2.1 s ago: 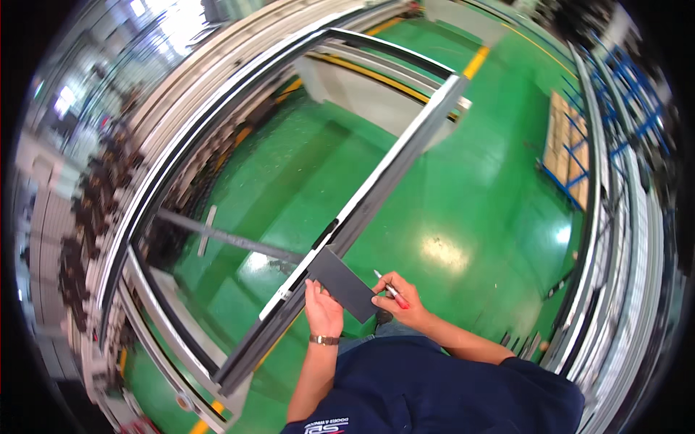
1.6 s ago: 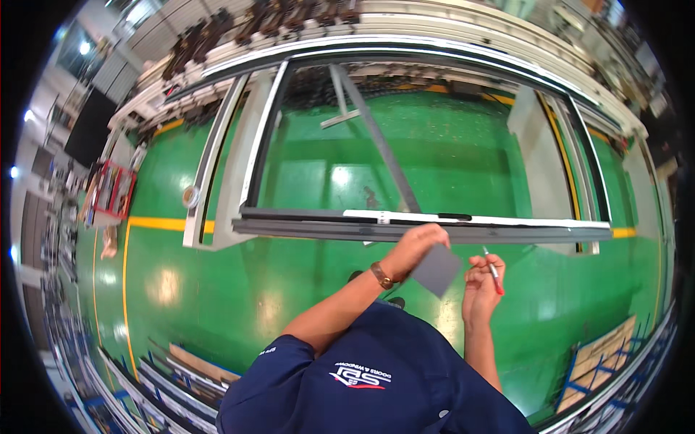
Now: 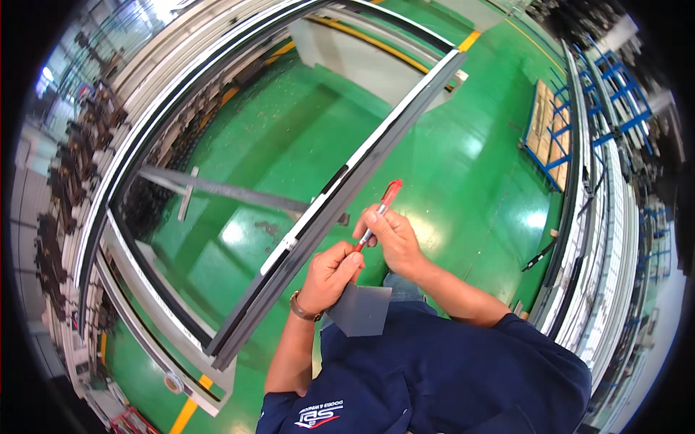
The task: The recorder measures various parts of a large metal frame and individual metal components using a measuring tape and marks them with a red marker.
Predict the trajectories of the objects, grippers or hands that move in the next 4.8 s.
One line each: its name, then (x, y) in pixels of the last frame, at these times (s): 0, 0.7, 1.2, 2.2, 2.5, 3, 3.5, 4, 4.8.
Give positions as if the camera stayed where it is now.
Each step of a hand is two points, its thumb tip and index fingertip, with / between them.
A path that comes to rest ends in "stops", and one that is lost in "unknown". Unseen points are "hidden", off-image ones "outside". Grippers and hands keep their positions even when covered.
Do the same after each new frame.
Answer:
dark grey L-shaped metal bracket: (362, 310) (536, 220) (548, 120) (564, 65) (557, 53) (516, 33) (491, 32) (480, 42) (466, 36)
red and white marker: (379, 214) (531, 212) (552, 215) (565, 107) (560, 98) (551, 75) stops
left hand: (358, 256)/(356, 268) (556, 226)/(559, 237) (572, 146)/(580, 166) (574, 77)/(572, 79) (563, 60)/(563, 60) (515, 27)/(517, 30) (482, 28)/(482, 29) (482, 60)/(480, 63) (527, 107)/(528, 110)
right hand: (373, 210)/(361, 231) (580, 178)/(564, 156) (597, 152)/(595, 143) (579, 72)/(579, 66) (569, 58)/(568, 54) (526, 37)/(519, 35) (507, 39)/(491, 34) (490, 45)/(481, 46) (473, 39)/(468, 41)

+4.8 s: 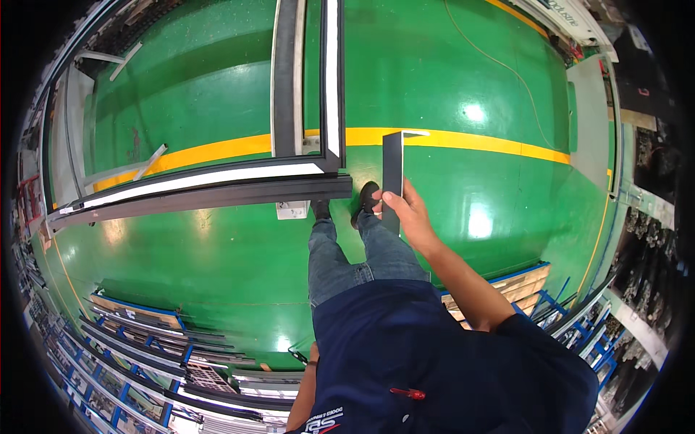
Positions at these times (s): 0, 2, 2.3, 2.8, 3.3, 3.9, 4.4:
dark grey L-shaped metal bracket: (393, 168) (383, 290) (367, 294) (378, 264) (367, 231) (346, 189) (349, 185)
yellow tape measure: hidden (384, 223) (385, 227) (391, 240) (439, 209) (429, 208) (437, 200)
left hand: (334, 342)/(336, 342) (379, 262)/(379, 268) (372, 268)/(371, 271) (376, 233)/(380, 234) (354, 214)/(361, 222) (334, 174)/(341, 179) (337, 172)/(346, 176)
right hand: (388, 194)/(383, 181) (389, 214)/(369, 227) (387, 212)/(365, 213) (386, 247)/(376, 211) (436, 215)/(427, 209) (428, 207)/(420, 201) (433, 200)/(426, 192)

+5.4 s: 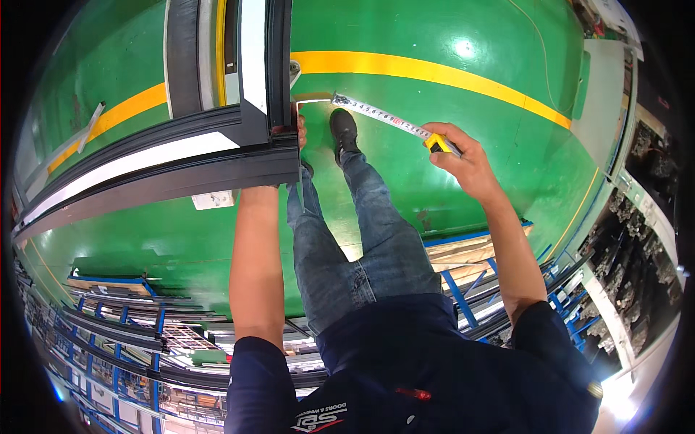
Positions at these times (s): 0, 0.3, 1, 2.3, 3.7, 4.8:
dark grey L-shaped metal bracket: (300, 125) (296, 125) (291, 127) (330, 188) (304, 216) (307, 216)
yellow tape measure: (440, 146) (431, 150) (421, 153) (416, 166) (409, 126) (409, 126)
left hand: (276, 110)/(298, 106) (274, 108)/(296, 105) (268, 111)/(294, 104) (270, 179)/(287, 194) (284, 174)/(297, 177) (288, 176)/(300, 178)
right hand: (431, 158)/(423, 133) (424, 163)/(414, 136) (415, 167)/(405, 140) (421, 153)/(405, 140) (405, 140)/(391, 121) (406, 140)/(389, 120)

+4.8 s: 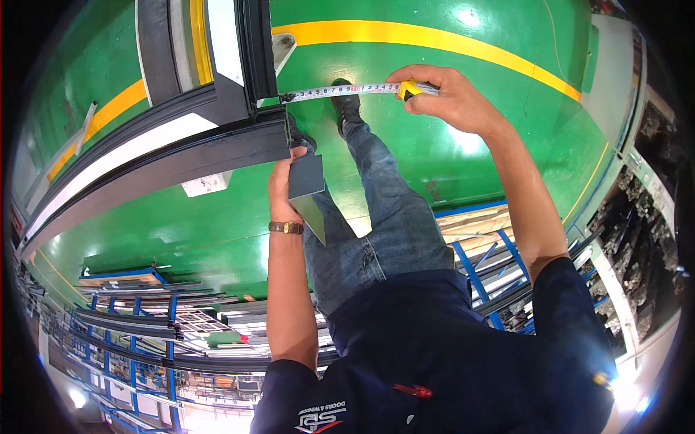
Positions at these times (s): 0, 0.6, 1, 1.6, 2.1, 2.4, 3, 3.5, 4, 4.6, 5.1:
dark grey L-shaped metal bracket: (308, 193) (309, 193) (315, 199) (327, 322) (229, 373) (203, 376) (134, 363) (117, 360) (96, 360) (63, 332) (45, 313)
yellow tape measure: (414, 91) (413, 91) (440, 110) (333, 272) (195, 364) (173, 370) (109, 355) (111, 359) (92, 358) (92, 328) hidden
left hand: (285, 152)/(299, 153) (286, 151)/(301, 151) (296, 160)/(312, 165) (287, 283)/(317, 241) (185, 370)/(193, 348) (166, 370)/(170, 359) (111, 357)/(107, 344) (118, 366)/(107, 356) (97, 363)/(88, 356) (92, 333)/(89, 326) (91, 313)/(95, 308)
right hand: (411, 106)/(391, 86) (411, 107)/(390, 85) (436, 124)/(417, 95) (318, 282)/(291, 248) (190, 378)/(180, 358) (180, 384)/(164, 366) (114, 369)/(104, 351) (109, 356)/(109, 342) (104, 367)/(94, 353) (65, 332)/(60, 322) (49, 318)/(45, 305)

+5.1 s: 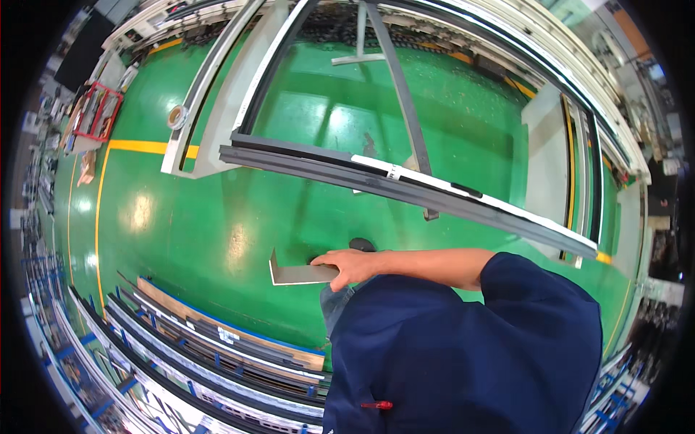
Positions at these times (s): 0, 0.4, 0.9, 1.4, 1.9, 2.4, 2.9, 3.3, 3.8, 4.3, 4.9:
dark grey L-shaped metal bracket: (300, 273) (268, 255) (246, 246) (189, 205) (168, 151) stops
yellow tape measure: hidden hidden hidden hidden hidden hidden hidden (151, 239) (211, 222) (261, 232) (291, 206)
left hand: (321, 348)/(323, 346) (281, 343)/(283, 341) (245, 345)/(249, 342) (229, 333)/(235, 329) (182, 301)/(190, 299) (166, 300)/(175, 300) (143, 272)/(153, 275) (150, 229)/(160, 224) (212, 227)/(226, 201) (269, 239)/(271, 236) (311, 202)/(306, 209)
right hand: (334, 289)/(314, 265) (295, 280)/(287, 252) (266, 276)/(266, 245) (207, 228)/(206, 196) (180, 169)/(180, 144) (179, 165)/(180, 141) (180, 167)/(185, 158) (171, 210)/(179, 203) (207, 225)/(215, 224) (269, 235)/(277, 238) (357, 201)/(366, 191)

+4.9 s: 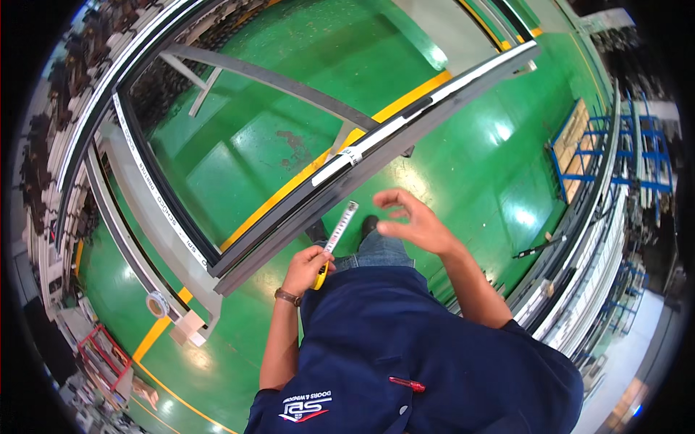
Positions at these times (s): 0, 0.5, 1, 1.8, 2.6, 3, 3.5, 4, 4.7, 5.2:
red and white marker: (408, 384) (456, 300) (412, 228) (406, 216) (384, 215) (389, 174) (404, 125) (401, 132) (401, 133) (394, 141)
yellow tape measure: (320, 273) (363, 271) (404, 254) (377, 267) (374, 244) (347, 229) (318, 220) (324, 216) stops
left hand: (329, 254)/(331, 261) (350, 246)/(360, 246) (403, 233)/(408, 235) (369, 247)/(383, 259) (377, 237)/(347, 216) (357, 222)/(338, 206) (310, 199)/(307, 196) (317, 193)/(313, 190) (320, 193)/(319, 189) (322, 191)/(319, 188)
right hand: (381, 238)/(374, 218) (481, 266)/(456, 263) (400, 179)/(396, 192) (386, 207)/(378, 208) (376, 224)/(373, 208) (377, 198)/(376, 177) (385, 138)/(393, 126) (382, 146)/(388, 135) (380, 148)/(388, 136) (376, 153)/(379, 143)

